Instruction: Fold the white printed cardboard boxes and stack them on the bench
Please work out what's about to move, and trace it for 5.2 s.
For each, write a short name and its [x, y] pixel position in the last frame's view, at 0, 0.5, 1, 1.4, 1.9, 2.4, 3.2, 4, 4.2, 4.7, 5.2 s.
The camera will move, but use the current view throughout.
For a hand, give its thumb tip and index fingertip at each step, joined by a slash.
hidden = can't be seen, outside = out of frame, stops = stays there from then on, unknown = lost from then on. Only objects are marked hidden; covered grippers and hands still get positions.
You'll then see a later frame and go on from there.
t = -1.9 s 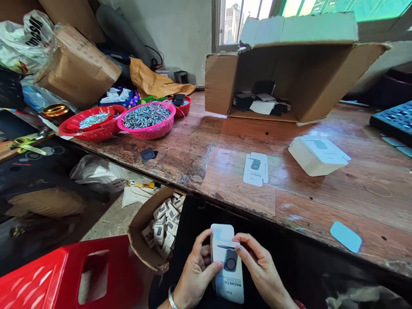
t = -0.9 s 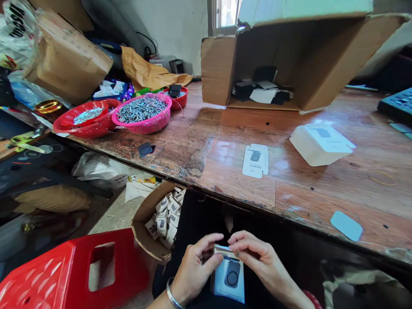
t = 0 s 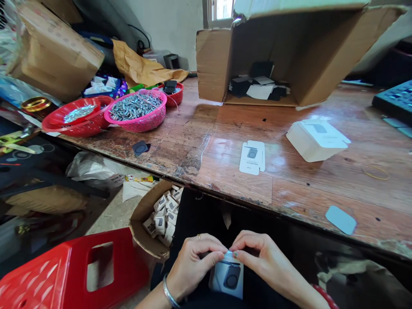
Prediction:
white printed cardboard box: [228, 276] [225, 272] [159, 213] [164, 233] stops
white printed cardboard box: [252, 157] [252, 157] [251, 157] [234, 189] [228, 230] [230, 252] [226, 242] [228, 256] [230, 265] [227, 264] [229, 268]
left hand: [226, 254]/[230, 257] [224, 257]/[222, 253] [163, 200]/[157, 196] [210, 200]/[222, 211] [216, 202]/[244, 219] [233, 233]/[244, 240] [225, 233]/[209, 216] [224, 250]/[223, 233] [227, 251]/[223, 255] [225, 244]/[226, 234] [228, 242]/[229, 244]
right hand: [231, 250]/[229, 260] [226, 256]/[218, 255] [244, 171]/[250, 157] [240, 208]/[234, 194] [236, 232]/[233, 215] [235, 236]/[242, 239] [231, 233]/[231, 223] [234, 241]/[231, 244] [235, 249]/[232, 264] [234, 243]/[227, 243] [228, 242]/[228, 250]

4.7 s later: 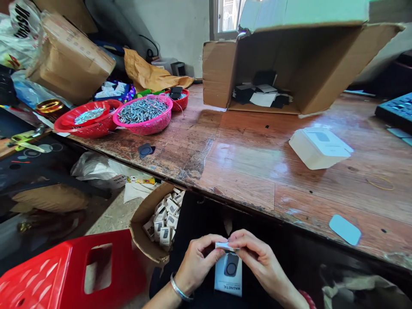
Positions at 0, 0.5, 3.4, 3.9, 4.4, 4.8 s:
white printed cardboard box: hidden hidden [318, 142] [318, 141] [319, 134] [274, 161]
left hand: [226, 249]/[227, 240] [230, 247]/[230, 250] [319, 149]/[308, 143] [320, 145]/[316, 143] [321, 135]/[316, 135] [275, 159]/[269, 152]
right hand: [235, 248]/[228, 248] [230, 247]/[230, 255] [336, 136]/[332, 146] [327, 145]/[334, 142] [327, 135]/[337, 128] [283, 160]/[289, 149]

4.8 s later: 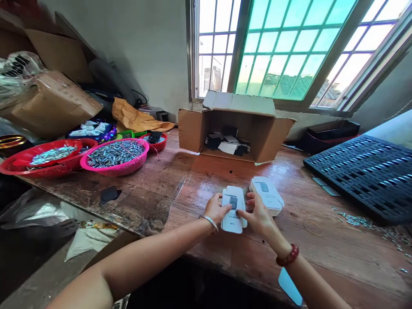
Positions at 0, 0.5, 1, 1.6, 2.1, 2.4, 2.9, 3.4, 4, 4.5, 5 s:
white printed cardboard box: [232, 209] [218, 219] [217, 218] [204, 247] [206, 237] [204, 246] [196, 268] outside outside outside outside
left hand: [233, 207]/[229, 199] [216, 240]/[209, 207] [219, 237]/[214, 208] [205, 244]/[215, 239] [201, 229]/[206, 229] [200, 230]/[204, 234] [189, 262]/[184, 237] outside/[182, 302] outside/[180, 285] outside outside
right hand: [238, 209]/[242, 198] [221, 219]/[219, 207] [211, 212]/[222, 214] [205, 232]/[216, 236] [205, 239]/[208, 255] [213, 233]/[216, 254] [207, 259]/[211, 242] [196, 303]/outside [193, 301]/[189, 298] outside outside

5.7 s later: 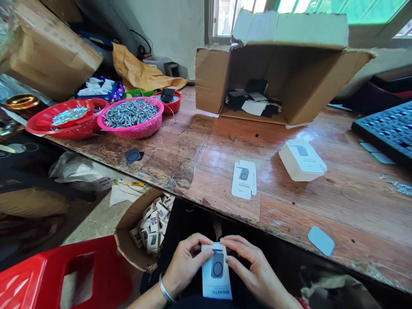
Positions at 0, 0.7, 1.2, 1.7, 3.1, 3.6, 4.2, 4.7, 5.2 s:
white printed cardboard box: [244, 179] [243, 180] [246, 182] [247, 186] [216, 239] [217, 253] [220, 272] [220, 275] [221, 275]
left hand: [215, 249]/[213, 248] [202, 212]/[203, 213] [235, 190]/[231, 175] [243, 202]/[236, 173] [213, 227]/[212, 229] [213, 245]/[205, 233] [217, 257]/[217, 261] [217, 255]/[220, 256] [221, 252]/[225, 256]
right hand: [225, 256]/[217, 248] [242, 184]/[242, 167] [245, 183]/[249, 169] [245, 181]/[255, 182] [221, 229]/[225, 247] [230, 245]/[227, 231] [230, 254]/[229, 268] [231, 256]/[224, 257] [226, 254]/[226, 261]

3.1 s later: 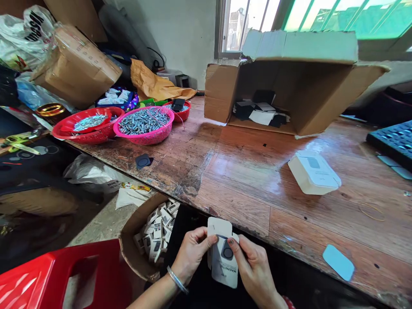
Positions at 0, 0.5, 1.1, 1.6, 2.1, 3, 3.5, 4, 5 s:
white printed cardboard box: [223, 251] [224, 268] [226, 289] [227, 293] [228, 293] [225, 294] [221, 288] hidden hidden
left hand: [219, 238]/[218, 241] [218, 258]/[210, 245] [223, 272]/[222, 276] [223, 270]/[226, 271] [228, 267]/[231, 272] [226, 282]/[225, 279] [220, 266]/[216, 264] unknown
right hand: [228, 241]/[232, 262] [236, 259]/[233, 244] [236, 270]/[236, 286] [238, 272]/[231, 273] [232, 269]/[233, 277] [233, 282]/[228, 278] [229, 272]/[223, 266] [307, 179]/[310, 176] [306, 172]/[326, 163]

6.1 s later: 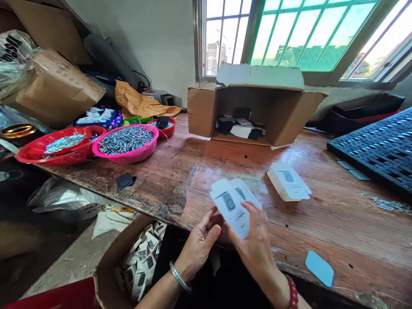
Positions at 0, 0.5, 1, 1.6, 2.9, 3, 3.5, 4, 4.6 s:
white printed cardboard box: [230, 209] [203, 284] outside [193, 279] [207, 304] [205, 308] outside outside outside
left hand: [219, 224]/[222, 214] [213, 273]/[221, 263] [195, 296]/outside [192, 280]/[201, 278] [202, 305]/[202, 283] [200, 304]/[201, 293] [200, 290]/[201, 272] [203, 284]/[207, 288] [201, 303]/[203, 296]
right hand: [230, 222]/[239, 205] [220, 263]/[214, 250] [215, 287]/[214, 288] [201, 278]/[203, 278] [214, 280]/[215, 293] [212, 283]/[214, 300] [210, 289]/[206, 287] [204, 285]/[203, 290] [208, 296]/[199, 288]

